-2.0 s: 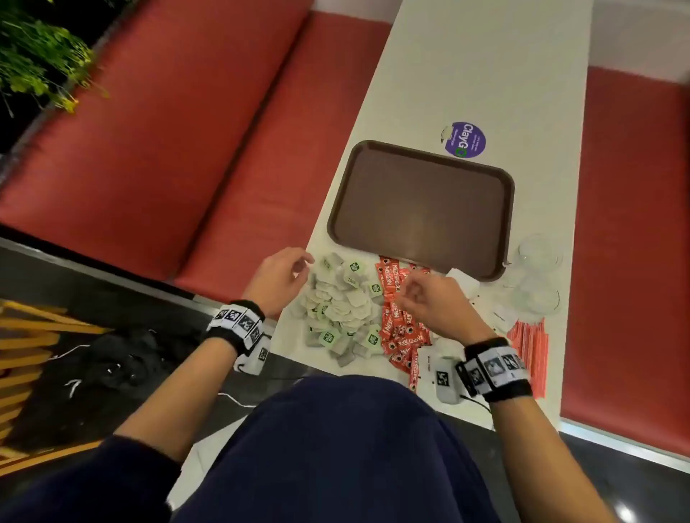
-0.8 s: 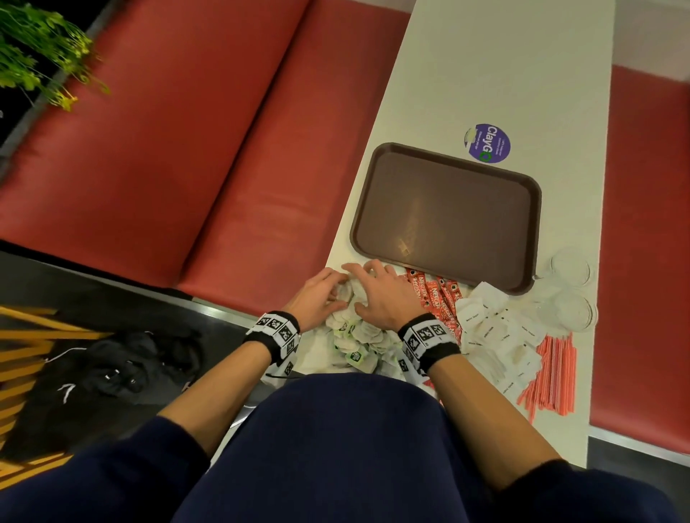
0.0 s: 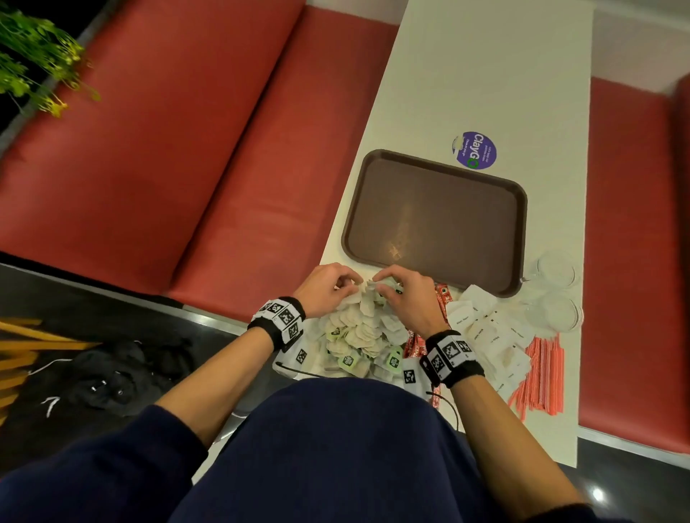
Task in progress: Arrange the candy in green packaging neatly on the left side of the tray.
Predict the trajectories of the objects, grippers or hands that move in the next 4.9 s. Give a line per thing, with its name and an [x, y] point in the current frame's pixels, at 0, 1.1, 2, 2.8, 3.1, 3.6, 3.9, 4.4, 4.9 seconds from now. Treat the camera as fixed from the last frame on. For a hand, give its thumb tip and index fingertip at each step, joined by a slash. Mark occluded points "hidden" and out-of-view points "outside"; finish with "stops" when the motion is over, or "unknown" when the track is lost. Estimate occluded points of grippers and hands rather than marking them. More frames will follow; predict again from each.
bunch of green-and-white packets: [362, 289] [385, 204] hidden [341, 157] [349, 187] [348, 194] [347, 181] [360, 185] [360, 202]
left hand: [356, 287]/[361, 283] [405, 191]/[396, 194] [366, 158]/[365, 156] [352, 151]/[353, 151] [361, 186]/[353, 189] [360, 194]/[350, 196] [363, 182]/[348, 186] [366, 155]/[357, 183] [376, 195]/[368, 200]
right hand: [377, 284]/[377, 282] [397, 182]/[402, 196] [395, 174]/[398, 169] [391, 182]/[400, 181] [388, 174]/[392, 175] [383, 169]/[381, 160] [378, 160]/[382, 155] [368, 187]/[372, 188] [380, 199]/[384, 202]

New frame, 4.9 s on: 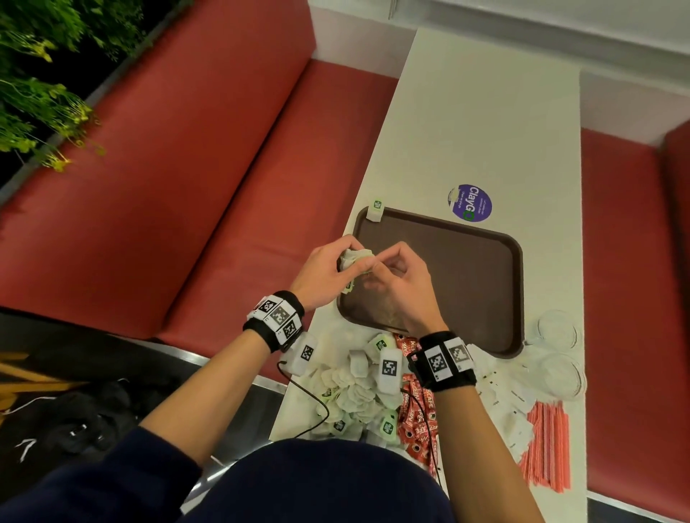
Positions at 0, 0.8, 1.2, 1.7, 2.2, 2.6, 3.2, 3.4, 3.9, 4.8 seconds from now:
bunch of green-and-white packets: [354, 264] [360, 243] [344, 229] [338, 237] [342, 225] [351, 230] [345, 234] [346, 233] [357, 222] [347, 226]
green-and-white packet: hidden [382, 235] [400, 224] [391, 210] [391, 206] stops
green-and-white packet: hidden hidden hidden hidden hidden [374, 219] [407, 213] [407, 210] hidden hidden
left hand: [370, 259]/[362, 262] [374, 240]/[357, 247] [348, 230]/[341, 235] [342, 234]/[335, 240] [351, 221]/[341, 227] [362, 223]/[351, 230] [353, 224]/[348, 232] [355, 224]/[349, 231] [369, 215]/[359, 222] [346, 226]/[354, 212]
right hand: [374, 262]/[378, 264] [382, 239]/[381, 227] [402, 225]/[401, 220] [394, 210]/[390, 204] [373, 190]/[375, 202] [377, 221]/[380, 221] [410, 214]/[407, 208] [407, 214]/[408, 202] [393, 189]/[398, 193] [381, 212]/[379, 206]

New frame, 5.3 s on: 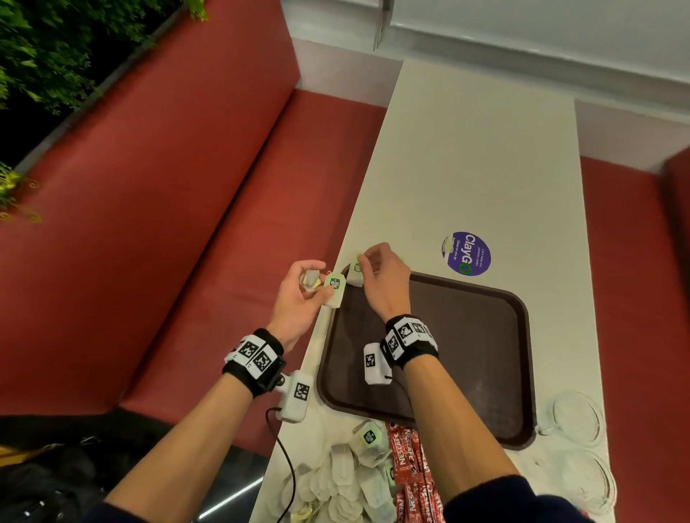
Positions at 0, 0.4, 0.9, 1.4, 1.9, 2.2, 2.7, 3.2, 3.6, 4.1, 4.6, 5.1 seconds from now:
green-and-white packet: [334, 289] [350, 297] [374, 275] stops
green-and-white packet: hidden hidden [318, 291] [327, 304] [357, 317] [348, 355] [362, 366] [395, 345] [406, 298] [396, 278] stops
left hand: [331, 291]/[325, 267] [330, 283]/[336, 275] [329, 285]/[329, 289] [326, 295]/[326, 290] [343, 313]/[344, 308] [333, 364]/[343, 344] [359, 392]/[358, 375] [361, 363]/[353, 350] [307, 312]/[303, 304] [336, 312]/[335, 283] stops
right hand: [361, 255]/[366, 258] [355, 295]/[360, 292] [377, 275]/[382, 273] [378, 263]/[384, 263] [357, 322]/[365, 323] [351, 362]/[363, 358] [368, 381]/[370, 379] [401, 360]/[407, 356] [413, 307]/[409, 302] [400, 289]/[398, 280] [398, 286]/[398, 277] [381, 288]/[389, 280]

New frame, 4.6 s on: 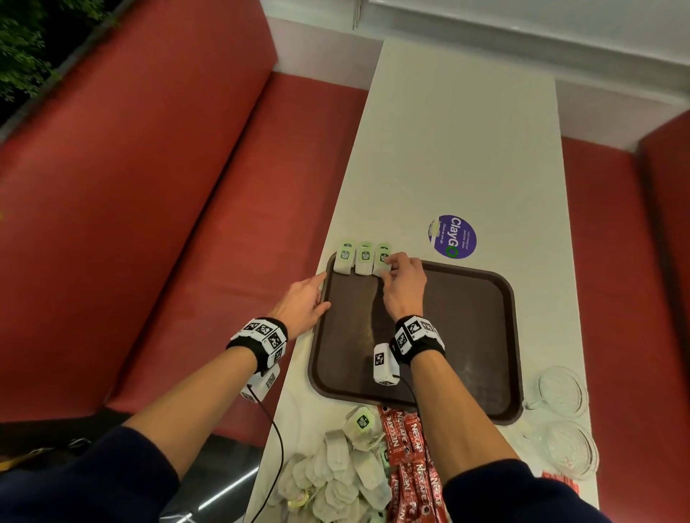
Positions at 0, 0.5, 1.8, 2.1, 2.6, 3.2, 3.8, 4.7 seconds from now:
bunch of green-and-white packets: hidden hidden hidden hidden hidden [317, 479] [341, 468] [349, 440]
left hand: [327, 301]/[324, 271] [327, 303]/[323, 272] [283, 505]/[279, 463] [282, 500]/[283, 478] [281, 487]/[287, 469] [296, 489]/[297, 468] [319, 471]/[315, 447] [363, 424]/[367, 410]
right hand: [386, 272]/[385, 263] [369, 274]/[377, 266] outside/[288, 489] [293, 516]/[293, 496] [305, 506]/[300, 493] [328, 482]/[328, 473] [360, 462]/[362, 456] [360, 425]/[362, 425]

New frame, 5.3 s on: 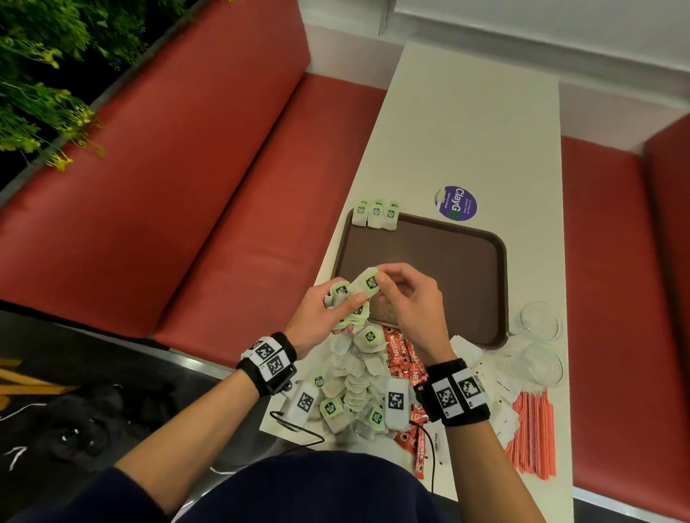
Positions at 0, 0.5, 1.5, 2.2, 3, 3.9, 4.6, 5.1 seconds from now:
bunch of green-and-white packets: [347, 303] [318, 273] [313, 257] [324, 283] [336, 254] [329, 247] [316, 249] [324, 251]
green-and-white packet: [367, 284] [382, 233] [358, 216] stops
green-and-white packet: hidden hidden hidden [349, 276] [361, 244] [388, 231] [373, 222] [374, 220]
left hand: [364, 294]/[355, 301] [329, 264]/[327, 267] [326, 251]/[322, 256] [342, 280]/[339, 280] [354, 246]/[351, 250] [343, 237]/[339, 241] [327, 237]/[327, 243] [325, 250]/[333, 245]
right hand: [381, 276]/[377, 271] [382, 232]/[384, 229] [362, 203]/[365, 205] [358, 270]/[356, 273] [357, 279]/[365, 265] [391, 235]/[395, 234] [378, 225]/[385, 224] [359, 221]/[350, 236]

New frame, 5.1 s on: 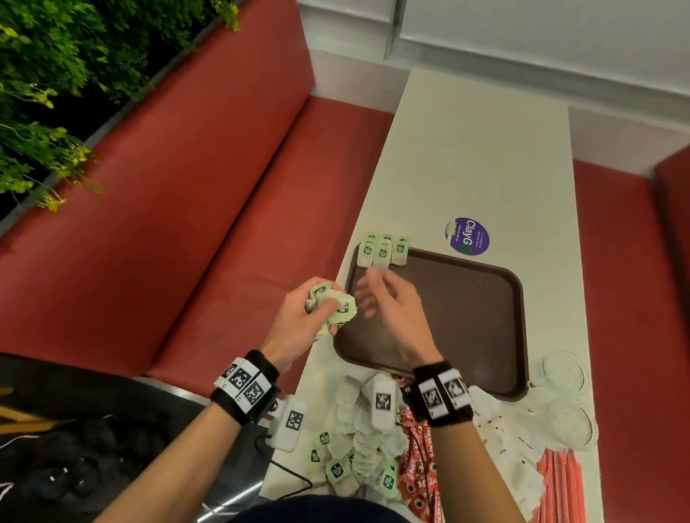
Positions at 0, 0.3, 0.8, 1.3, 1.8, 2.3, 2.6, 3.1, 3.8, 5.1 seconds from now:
bunch of green-and-white packets: [332, 304] [343, 319] [351, 329] [359, 323] [336, 311] [327, 307] [329, 303] [340, 309] [349, 332] [309, 304]
green-and-white packet: hidden [370, 314] [386, 316] [393, 299] [405, 260] [400, 258] stops
green-and-white packet: hidden hidden hidden hidden hidden hidden hidden hidden [390, 325] [365, 260]
left hand: [333, 303]/[342, 297] [359, 313]/[354, 308] [371, 328]/[371, 319] [376, 315]/[376, 312] [351, 305]/[351, 303] [343, 300]/[342, 297] [343, 298]/[342, 295] [352, 300]/[355, 296] [374, 333]/[371, 330] [324, 290]/[328, 292]
right hand: [370, 272]/[360, 285] [370, 314]/[375, 313] [391, 311]/[384, 305] [396, 313]/[409, 312] [408, 267]/[412, 265] [386, 268]/[402, 262] [383, 271]/[398, 263] [370, 290]/[365, 297] [393, 315]/[392, 312] [370, 269]/[370, 268]

